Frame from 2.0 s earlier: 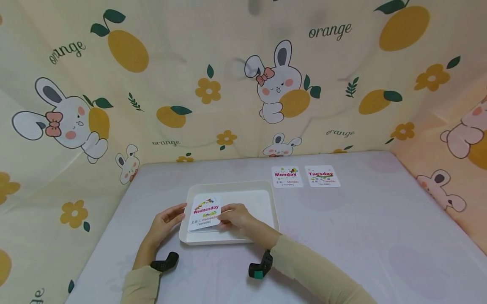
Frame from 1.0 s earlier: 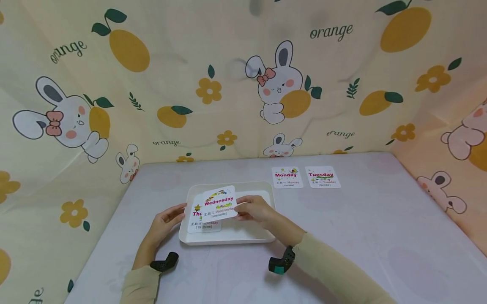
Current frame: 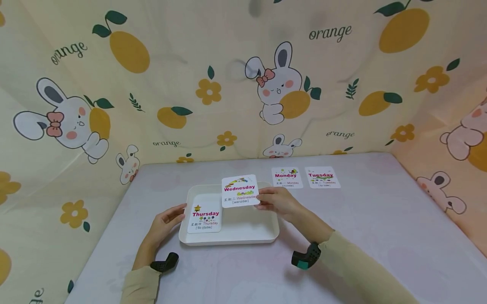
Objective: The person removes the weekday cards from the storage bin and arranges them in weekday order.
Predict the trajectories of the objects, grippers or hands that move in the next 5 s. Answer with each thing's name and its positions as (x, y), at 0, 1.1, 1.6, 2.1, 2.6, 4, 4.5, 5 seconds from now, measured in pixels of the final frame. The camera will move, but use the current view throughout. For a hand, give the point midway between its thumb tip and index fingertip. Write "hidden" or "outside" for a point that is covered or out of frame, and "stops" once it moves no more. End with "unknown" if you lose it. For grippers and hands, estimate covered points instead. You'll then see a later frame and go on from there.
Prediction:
Wednesday card: (240, 191) (264, 182) (273, 178) (286, 172) (298, 172) (327, 175) (337, 174) (346, 174)
right hand: (261, 195) (285, 186) (294, 183) (307, 178) (317, 176) (348, 178) unknown

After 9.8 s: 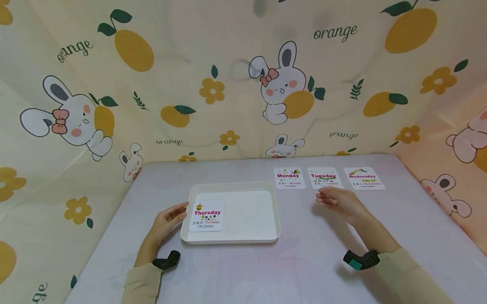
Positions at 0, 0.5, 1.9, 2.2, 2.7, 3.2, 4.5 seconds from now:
right hand: (324, 191) (304, 194) (255, 208) (248, 212) (240, 214) (234, 215) (229, 216)

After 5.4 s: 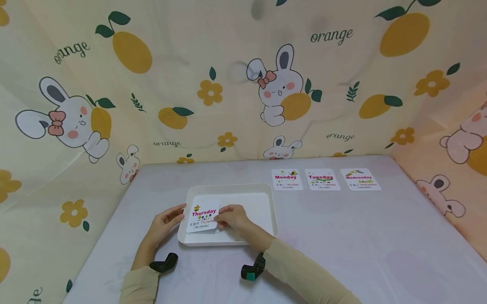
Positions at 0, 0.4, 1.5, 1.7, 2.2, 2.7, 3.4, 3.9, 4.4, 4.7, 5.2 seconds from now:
Thursday card: (203, 215) (203, 215) (211, 211) (214, 211) (226, 206) (241, 202) (263, 198) (274, 199) (286, 200) (289, 202) (292, 205)
right hand: (220, 216) (219, 215) (231, 212) (234, 211) (246, 207) (262, 203) (282, 201) (293, 202) (305, 204) (308, 206) (311, 208)

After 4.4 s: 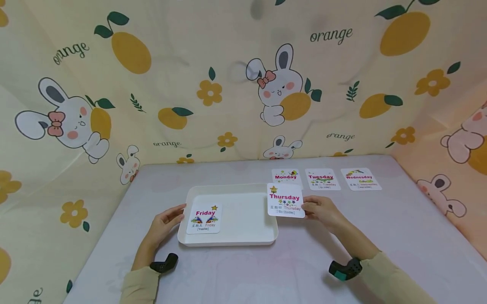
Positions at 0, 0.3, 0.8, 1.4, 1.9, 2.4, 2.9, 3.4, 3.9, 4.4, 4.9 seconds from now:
Thursday card: (285, 200) (289, 202) (292, 205) (294, 208) stops
right hand: (304, 204) (308, 206) (311, 208) (312, 211) (311, 210) (313, 211) (313, 213) (314, 211) (305, 209) (293, 207) (282, 208)

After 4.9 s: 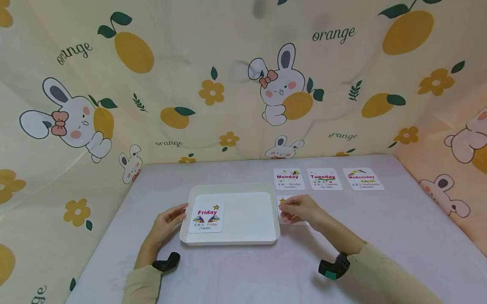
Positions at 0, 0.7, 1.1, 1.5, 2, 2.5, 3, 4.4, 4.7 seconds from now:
right hand: (284, 208) (263, 207) (254, 211) (244, 217) (238, 217) (232, 216) (229, 214) (225, 212) (223, 213)

